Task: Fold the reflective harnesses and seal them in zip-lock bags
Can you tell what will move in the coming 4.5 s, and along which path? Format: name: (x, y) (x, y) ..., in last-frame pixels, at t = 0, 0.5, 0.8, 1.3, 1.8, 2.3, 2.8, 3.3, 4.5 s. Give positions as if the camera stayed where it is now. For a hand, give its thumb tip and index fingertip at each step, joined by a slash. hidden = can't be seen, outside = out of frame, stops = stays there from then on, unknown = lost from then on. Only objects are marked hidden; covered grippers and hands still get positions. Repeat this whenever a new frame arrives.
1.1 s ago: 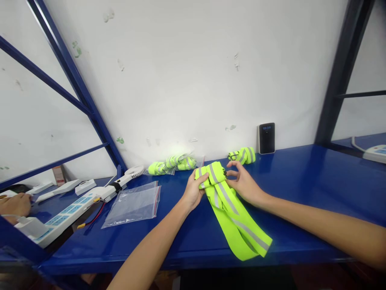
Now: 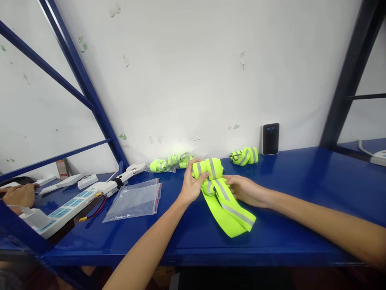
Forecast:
neon yellow reflective harness: (221, 195) (218, 184) (217, 186) (218, 187) (215, 178) (217, 168) (216, 168) (217, 170) (221, 181)
left hand: (210, 173)/(201, 163) (209, 175)/(201, 164) (207, 173)/(198, 163) (212, 178)/(205, 166) (214, 178)/(211, 169) (209, 175)/(206, 163) (218, 177)/(212, 165) (216, 177)/(211, 167) (222, 192)/(218, 186)
right hand: (222, 183)/(215, 182) (225, 181)/(218, 167) (226, 185)/(222, 168) (228, 186)/(221, 182) (224, 183)/(220, 183) (224, 173)/(222, 172) (224, 173)/(229, 176) (224, 176)/(223, 165) (224, 184)/(225, 185)

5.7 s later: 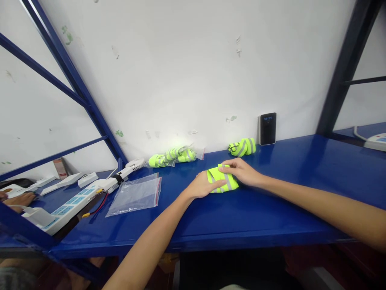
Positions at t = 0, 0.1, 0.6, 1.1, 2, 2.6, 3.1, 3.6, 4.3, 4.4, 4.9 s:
neon yellow reflective harness: (222, 180) (221, 180) (223, 181) (225, 179) (222, 175) (225, 169) (230, 171) (225, 171) (219, 171) (218, 171) (205, 174)
clear zip-lock bag: (136, 196) (136, 196) (136, 196) (136, 196) (160, 176) (185, 165) (195, 168) (191, 171) (187, 171) (187, 170) (199, 174)
left hand: (225, 182)/(221, 179) (225, 185)/(220, 176) (229, 191)/(226, 164) (228, 188)/(228, 167) (174, 183)/(173, 160) (220, 180)/(221, 150) (234, 185)/(235, 156) (222, 183)/(224, 156) (217, 181)/(219, 158) (219, 181)/(223, 159) (225, 178)/(237, 163)
right hand: (220, 169)/(221, 176) (219, 172)/(220, 176) (225, 181)/(213, 172) (221, 179)/(214, 174) (219, 171)/(217, 167) (224, 163)/(220, 161) (224, 163)/(224, 157) (224, 160)/(229, 158) (225, 166)/(226, 162) (223, 167)/(224, 162) (224, 171)/(221, 171)

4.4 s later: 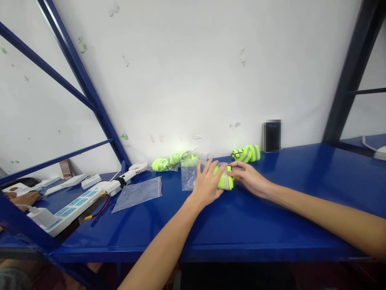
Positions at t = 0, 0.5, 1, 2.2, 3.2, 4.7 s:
neon yellow reflective harness: (223, 177) (210, 179) (211, 185) (222, 198) (233, 203) (223, 196)
clear zip-lock bag: (192, 175) (204, 179) (214, 183) (221, 196) (232, 201) (222, 194)
left hand: (224, 187)/(228, 165) (230, 185)/(242, 169) (221, 172)/(217, 150) (213, 183)/(211, 180) (207, 175)/(211, 176) (201, 178)/(200, 180)
right hand: (228, 173)/(229, 168) (229, 177)/(226, 177) (228, 179)/(225, 185) (225, 174)/(230, 171) (227, 174)/(221, 171) (205, 177)/(203, 177)

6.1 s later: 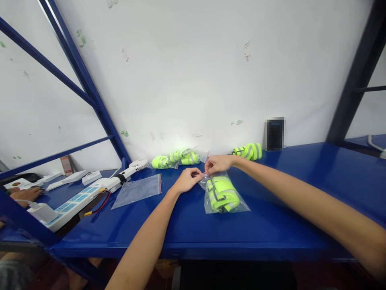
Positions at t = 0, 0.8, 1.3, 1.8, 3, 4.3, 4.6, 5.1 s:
neon yellow reflective harness: (223, 195) (219, 194) (219, 194) (220, 194) (209, 188) (211, 157) stops
clear zip-lock bag: (223, 193) (220, 192) (220, 193) (221, 193) (209, 184) (215, 156) stops
neon yellow reflective harness: (248, 152) (248, 152) (248, 152) (248, 152) (248, 152) (248, 152) (249, 155) (240, 189)
clear zip-lock bag: (139, 190) (139, 190) (139, 190) (139, 190) (139, 190) (173, 184) (173, 187) (169, 187)
left hand: (204, 176)/(203, 179) (205, 176)/(204, 179) (205, 177)/(204, 178) (201, 177)/(202, 179) (196, 164)/(179, 170) (197, 186)/(199, 184) (198, 172)/(197, 173) (199, 164)/(202, 157)
right hand: (211, 175)/(210, 177) (207, 175)/(207, 177) (209, 177)/(207, 175) (207, 175)/(207, 177) (217, 162)/(235, 160) (251, 139)/(247, 148) (242, 157)/(242, 151) (238, 198)/(232, 183)

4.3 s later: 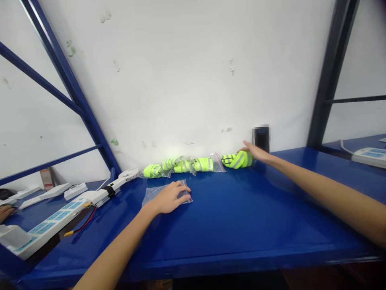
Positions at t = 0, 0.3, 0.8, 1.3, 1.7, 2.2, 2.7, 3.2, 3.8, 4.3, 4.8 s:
neon yellow reflective harness: (238, 160) (237, 163) (227, 200) (201, 223) (214, 213) (224, 227) (220, 227) (233, 228) (230, 233) (225, 240) (224, 246)
left hand: (190, 195)/(191, 193) (191, 180)/(190, 181) (191, 173)/(194, 165) (190, 177)/(195, 181) (194, 177)/(194, 180) (203, 189)/(204, 180) (199, 175)/(206, 177) (205, 188)/(206, 172) (207, 188)/(214, 185) (209, 187)/(210, 183) (213, 183)/(212, 179)
right hand: (240, 146)/(237, 155) (233, 164)/(233, 158) (231, 206)/(224, 190) (216, 204)/(207, 194) (218, 177)/(215, 176) (218, 176)/(210, 181) (222, 188)/(212, 168) (217, 175)/(214, 166) (218, 184)/(211, 179) (214, 185)/(208, 185) (215, 181)/(213, 181)

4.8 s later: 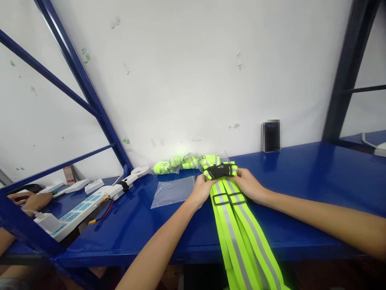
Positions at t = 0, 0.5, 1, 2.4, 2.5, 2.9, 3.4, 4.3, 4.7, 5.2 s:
neon yellow reflective harness: (235, 222) (236, 218) (238, 221) (236, 223) (237, 223) (238, 226) (240, 225) (240, 227) (240, 227) (237, 229)
right hand: (223, 176)/(221, 176) (223, 179)/(221, 178) (224, 179)/(222, 172) (224, 177)/(222, 161) (224, 176)/(222, 161) (223, 178)/(223, 158) (223, 183)/(218, 170) (223, 185)/(218, 170) (222, 188)/(218, 172) (224, 172)/(219, 172)

